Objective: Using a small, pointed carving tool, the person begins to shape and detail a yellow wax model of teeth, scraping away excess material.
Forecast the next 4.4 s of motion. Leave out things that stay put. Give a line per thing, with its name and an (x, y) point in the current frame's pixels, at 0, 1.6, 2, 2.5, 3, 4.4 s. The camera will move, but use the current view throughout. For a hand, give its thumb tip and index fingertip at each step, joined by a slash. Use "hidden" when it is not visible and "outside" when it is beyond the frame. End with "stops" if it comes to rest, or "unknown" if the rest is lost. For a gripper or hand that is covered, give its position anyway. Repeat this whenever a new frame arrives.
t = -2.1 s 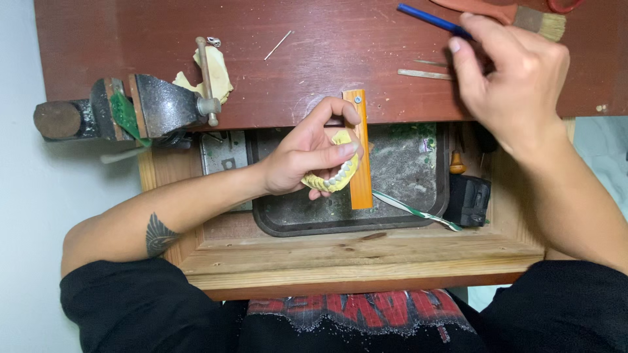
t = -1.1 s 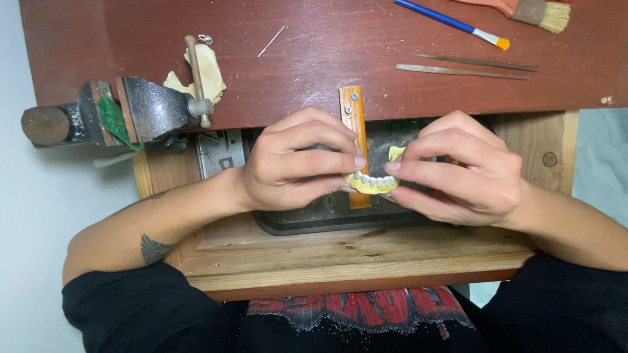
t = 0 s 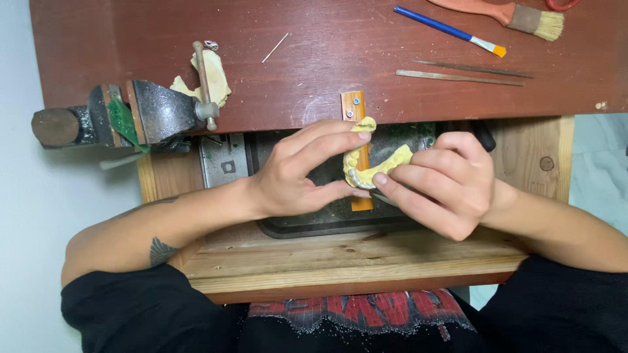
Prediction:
yellow dental model with silver teeth: (367, 167) (359, 159) (350, 127) (352, 133) (351, 139) (366, 157)
left hand: (366, 193)/(362, 140) (363, 185)/(353, 142) (355, 158)/(331, 103) (360, 158)/(340, 110) (358, 159)/(351, 120) (374, 185)/(365, 143)
right hand: (393, 189)/(380, 178) (430, 50)/(431, 50) (373, 193)/(373, 177) (350, 159)/(343, 151) (338, 160)/(333, 151) (392, 144)/(378, 138)

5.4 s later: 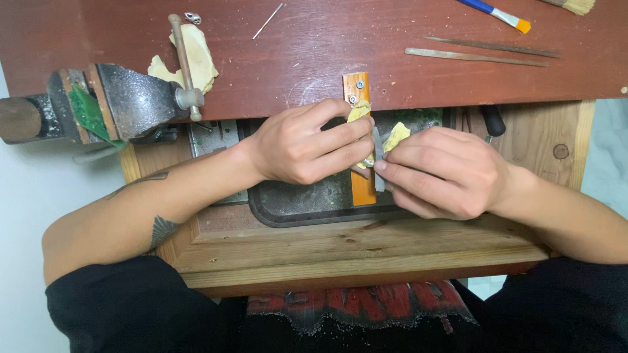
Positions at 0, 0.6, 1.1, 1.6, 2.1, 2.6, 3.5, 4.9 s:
small gray sandpaper strip: (379, 157) (375, 156) (381, 151) (378, 155) (446, 147) (401, 166) (395, 160) (380, 156)
right hand: (388, 179)/(381, 163) (389, 180)/(379, 167) (384, 174)/(379, 165) (387, 172)/(381, 160) (445, 139)/(444, 139) (406, 191)/(403, 152) (415, 146)/(395, 154) (389, 175)/(385, 163)

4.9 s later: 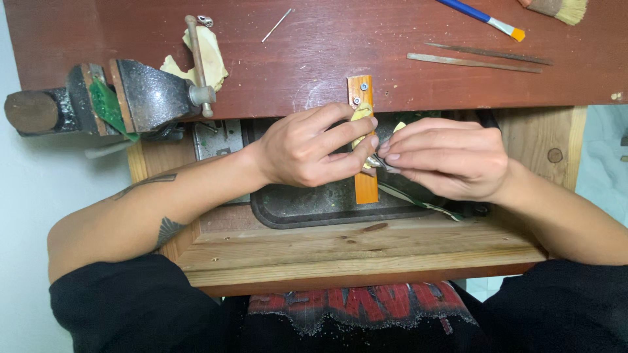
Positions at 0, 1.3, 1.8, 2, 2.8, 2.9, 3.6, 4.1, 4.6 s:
yellow dental model with silver teeth: (369, 147) (375, 147) (383, 148) (363, 138) (365, 154) stops
small gray sandpaper strip: (384, 155) (382, 157) (423, 137) (409, 138) (390, 147) (389, 148) stops
left hand: (370, 143)/(364, 144) (373, 142)/(366, 144) (365, 156)/(372, 149) (370, 160)/(362, 150) (387, 169)/(382, 132) (390, 163)/(384, 135) (386, 152)/(379, 135) stops
right hand: (392, 174)/(388, 162) (385, 180)/(387, 170) (428, 134)/(426, 122) (415, 147)/(413, 122) (394, 153)/(400, 147) (392, 153)/(402, 151) stops

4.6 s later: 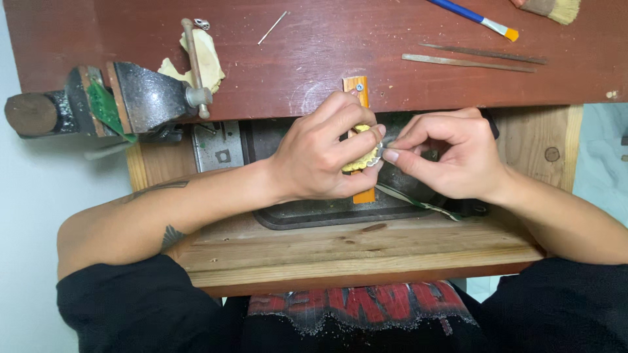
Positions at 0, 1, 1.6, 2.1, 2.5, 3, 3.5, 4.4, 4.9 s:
small gray sandpaper strip: (383, 149) (383, 147) (399, 145) (386, 148) (384, 147) (381, 149) stops
right hand: (385, 150)/(395, 151) (383, 149)/(393, 150) (398, 152)/(401, 138) (389, 155)/(401, 155) (385, 156)/(399, 156) (383, 153)/(401, 158) (385, 152)/(404, 157) (383, 151)/(400, 157) (382, 151)/(399, 159)

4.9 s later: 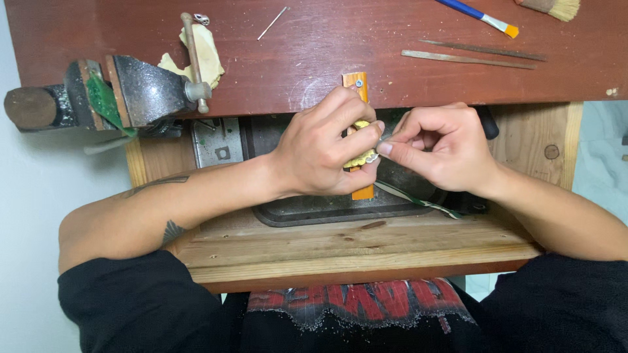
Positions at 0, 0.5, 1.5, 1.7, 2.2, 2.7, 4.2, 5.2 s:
small gray sandpaper strip: (380, 143) (381, 147) (392, 144) (381, 147) (379, 143) (388, 141) (380, 152) (382, 147)
right hand: (382, 150)/(399, 157) (383, 152)/(400, 159) (397, 148)/(404, 144) (385, 153)/(391, 149) (383, 147)/(396, 150) (392, 145)/(397, 133) (402, 165)/(392, 153) (394, 148)/(389, 145)

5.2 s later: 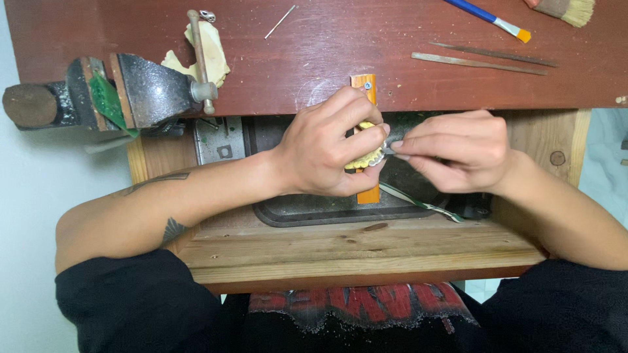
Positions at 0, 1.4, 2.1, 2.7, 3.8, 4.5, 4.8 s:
right hand: (403, 150)/(397, 147) (396, 157)/(393, 149) (388, 149)/(401, 149) (387, 144)/(407, 148) (413, 154)/(391, 145) (421, 156)/(395, 143) (416, 160)/(391, 147)

